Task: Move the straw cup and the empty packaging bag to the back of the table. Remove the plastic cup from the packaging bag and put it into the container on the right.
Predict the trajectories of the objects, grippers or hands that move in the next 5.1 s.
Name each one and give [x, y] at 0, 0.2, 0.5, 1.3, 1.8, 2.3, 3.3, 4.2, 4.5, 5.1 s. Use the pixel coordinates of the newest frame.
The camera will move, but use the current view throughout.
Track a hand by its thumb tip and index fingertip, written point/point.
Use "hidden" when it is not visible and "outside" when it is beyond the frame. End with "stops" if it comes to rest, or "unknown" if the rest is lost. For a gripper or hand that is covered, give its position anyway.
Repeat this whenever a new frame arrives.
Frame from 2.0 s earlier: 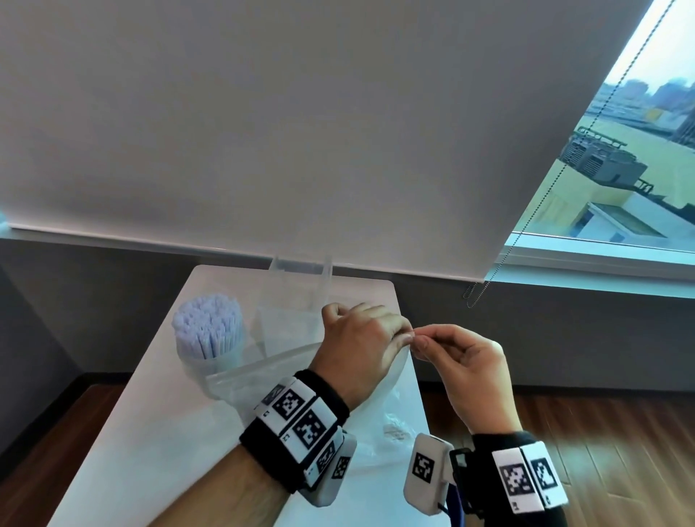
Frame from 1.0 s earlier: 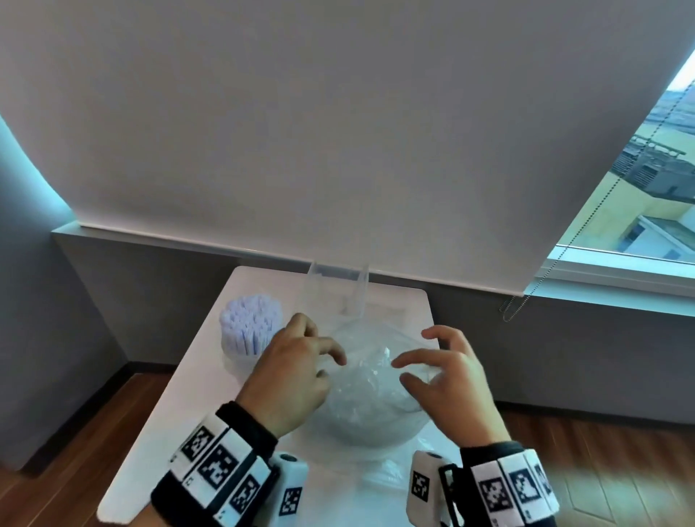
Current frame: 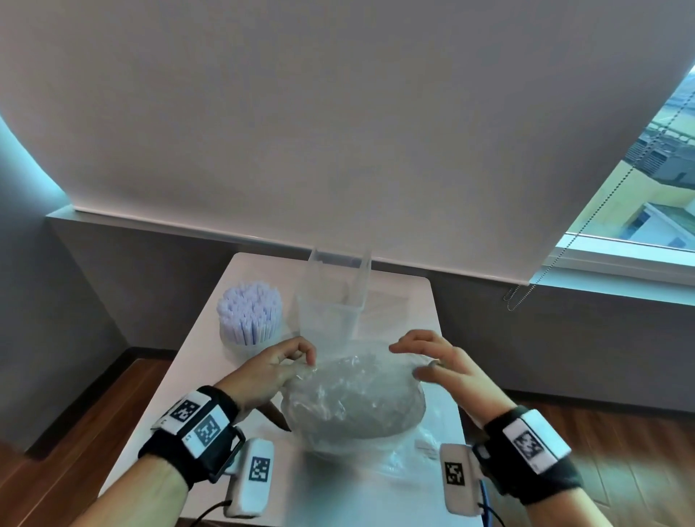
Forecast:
clear plastic packaging bag: [356, 413] [356, 414] [359, 407] [361, 408] [354, 412] [354, 420] [341, 412] [328, 415] stops
large bundle of clear wrapped straws: [353, 399] [353, 399] [353, 399] [353, 399] [353, 399] [357, 374] [330, 334] [291, 361] stops
left hand: [308, 367]/[312, 366] [302, 367]/[308, 367] [314, 396]/[325, 370] [344, 386]/[336, 390] [337, 414]/[319, 391] [334, 452]/[334, 381] [339, 402]/[305, 341] [309, 422]/[276, 367] stops
right hand: [414, 377]/[392, 351] [414, 418]/[403, 366] [406, 380]/[431, 380] [396, 380]/[387, 379] [388, 423]/[382, 408] [376, 463]/[391, 371] [337, 392]/[362, 328] [345, 378]/[338, 335] [350, 365]/[343, 343] [341, 333]/[342, 324]

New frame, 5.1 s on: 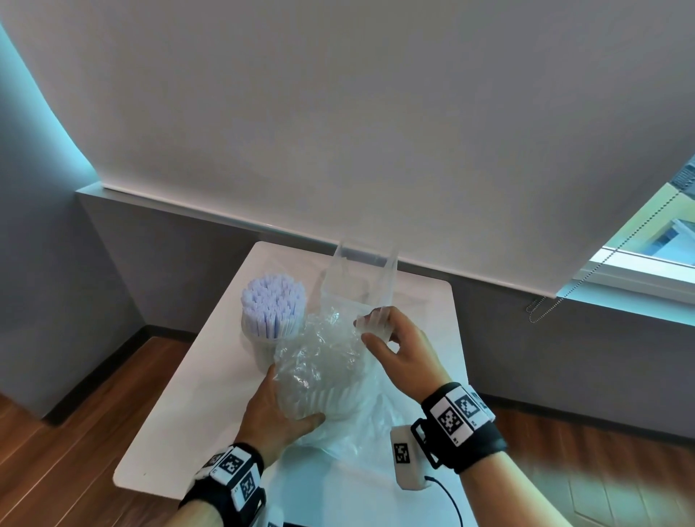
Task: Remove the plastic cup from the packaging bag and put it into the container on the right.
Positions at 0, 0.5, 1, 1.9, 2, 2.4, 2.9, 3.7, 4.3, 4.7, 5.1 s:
clear plastic packaging bag: [345, 415] [339, 416] [360, 418] [361, 415] [363, 417] [351, 422] [346, 424] [337, 424] [330, 404] [341, 407] [341, 406]
large bundle of clear wrapped straws: [323, 366] [324, 368] [324, 366] [323, 366] [322, 367] [319, 367] [316, 368] [308, 368] [307, 353] [314, 353] [316, 352]
handful of clear wrapped straws: [371, 342] [377, 324] [398, 282] [358, 289] stops
handful of clear wrapped straws: hidden hidden hidden hidden hidden hidden hidden [355, 356] [356, 347] [362, 337] [372, 316]
left hand: [327, 423]/[290, 364] [328, 423]/[288, 366] [325, 422]/[292, 367] [325, 421]/[295, 367] [324, 421]/[294, 368] [321, 418]/[290, 365] [320, 417]/[288, 363] [320, 421]/[290, 386] [317, 406]/[297, 362] [320, 404]/[297, 363] [322, 404]/[297, 365]
right hand: [365, 336]/[367, 326] [356, 306]/[362, 305] [398, 223]/[403, 233] [381, 248]/[374, 228] [382, 277]/[359, 256] [364, 365]/[355, 335] [353, 367]/[349, 344] [348, 357]/[342, 341] [344, 341]/[343, 327] [357, 326]/[353, 314] [367, 302]/[365, 286]

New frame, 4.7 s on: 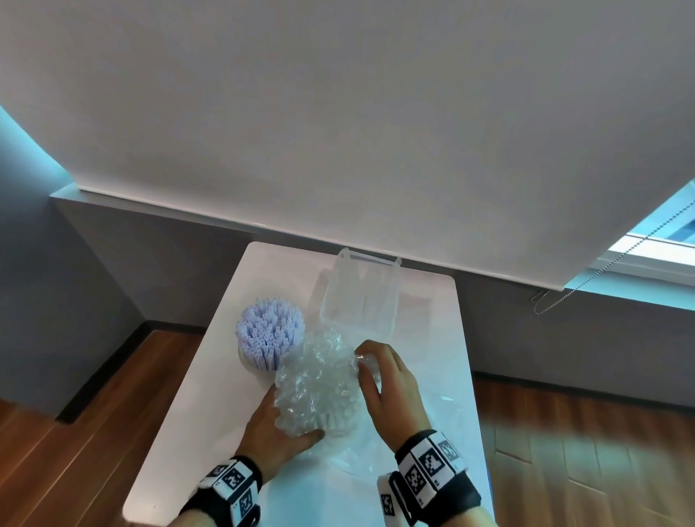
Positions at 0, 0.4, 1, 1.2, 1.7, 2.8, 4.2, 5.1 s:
clear plastic packaging bag: [347, 437] [347, 435] [345, 435] [353, 434] [369, 431] [372, 427] [347, 436] [346, 433]
handful of clear wrapped straws: [367, 372] [377, 356] [376, 353] [386, 345] [436, 271] [361, 295] hidden hidden
handful of clear wrapped straws: hidden hidden hidden hidden hidden hidden [366, 382] [363, 366]
right hand: [361, 363]/[357, 353] [372, 342]/[369, 328] [363, 338]/[366, 321] [385, 309]/[392, 289] [477, 194]/[500, 171] [379, 259]/[375, 231] [346, 385]/[345, 359] [351, 362]/[355, 347]

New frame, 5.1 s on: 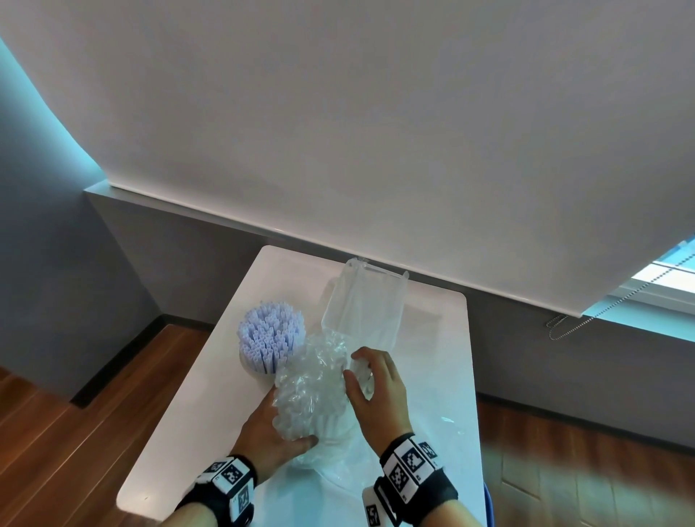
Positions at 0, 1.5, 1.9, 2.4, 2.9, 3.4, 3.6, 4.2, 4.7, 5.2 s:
clear plastic packaging bag: [339, 446] [363, 439] [364, 438] [364, 434] [363, 434] [347, 444] [347, 446] [339, 447] [340, 446] [353, 445]
handful of clear wrapped straws: [361, 378] [379, 299] [379, 298] [369, 301] [369, 301] hidden hidden hidden hidden hidden
handful of clear wrapped straws: hidden hidden hidden hidden hidden hidden [354, 377] [353, 379] [352, 375] [369, 349]
right hand: [349, 373]/[354, 359] [375, 302]/[387, 265] [378, 323]/[382, 310] [373, 301]/[375, 261] [381, 289]/[382, 256] [343, 385]/[332, 348] [341, 387]/[345, 366] [339, 381]/[340, 361] [340, 373]/[337, 356] [373, 314]/[377, 296]

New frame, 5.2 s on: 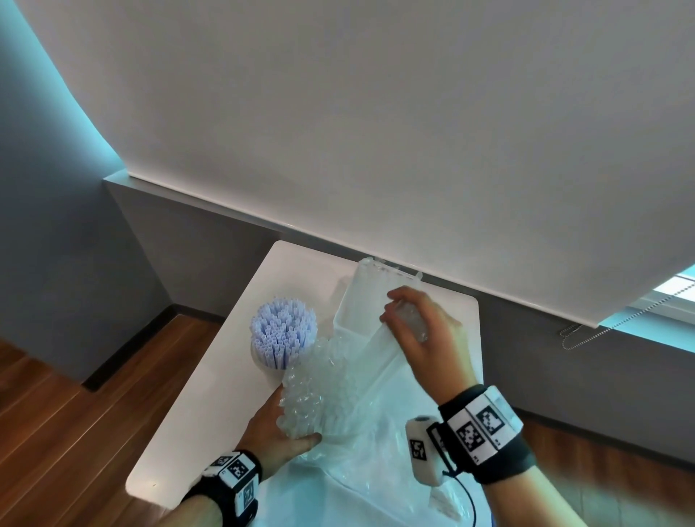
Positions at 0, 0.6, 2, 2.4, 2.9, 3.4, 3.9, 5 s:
clear plastic packaging bag: [361, 446] [368, 439] [342, 446] [342, 446] [345, 447] [346, 447] [353, 445] [366, 442]
handful of clear wrapped straws: [382, 350] [409, 289] hidden hidden hidden hidden hidden hidden
handful of clear wrapped straws: hidden hidden [347, 365] [350, 371] [353, 373] [357, 376] [374, 356] [393, 308]
right hand: [388, 315]/[393, 297] [420, 232]/[420, 217] [335, 379]/[328, 349] [341, 386]/[324, 355] [335, 373]/[335, 344] [341, 369]/[349, 363] [370, 330]/[378, 327] [391, 288]/[396, 273]

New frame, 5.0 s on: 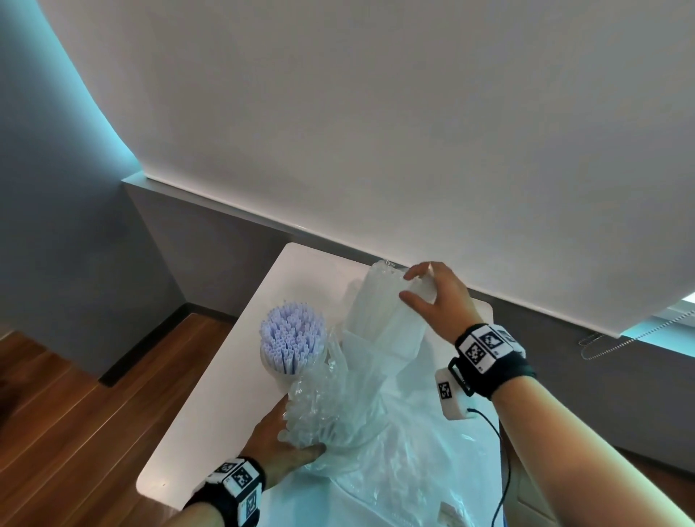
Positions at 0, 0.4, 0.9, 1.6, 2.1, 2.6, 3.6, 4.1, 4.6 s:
clear plastic packaging bag: [375, 451] [373, 449] [364, 454] [348, 454] [349, 454] [349, 453] [346, 455] [350, 454] [374, 450]
large bundle of clear wrapped straws: [328, 402] [327, 402] [323, 404] [316, 408] [316, 409] [315, 411] [313, 413] [320, 409] [324, 409]
handful of clear wrapped straws: hidden hidden hidden [347, 370] [356, 372] [348, 373] [343, 377] [357, 376] [417, 300]
right hand: [403, 294]/[408, 279] [384, 308]/[382, 278] [389, 397]/[385, 358] [336, 391]/[334, 334] [340, 375]/[352, 369] [333, 384]/[331, 341] [330, 386]/[325, 360] [345, 374]/[341, 347] [433, 244]/[453, 208]

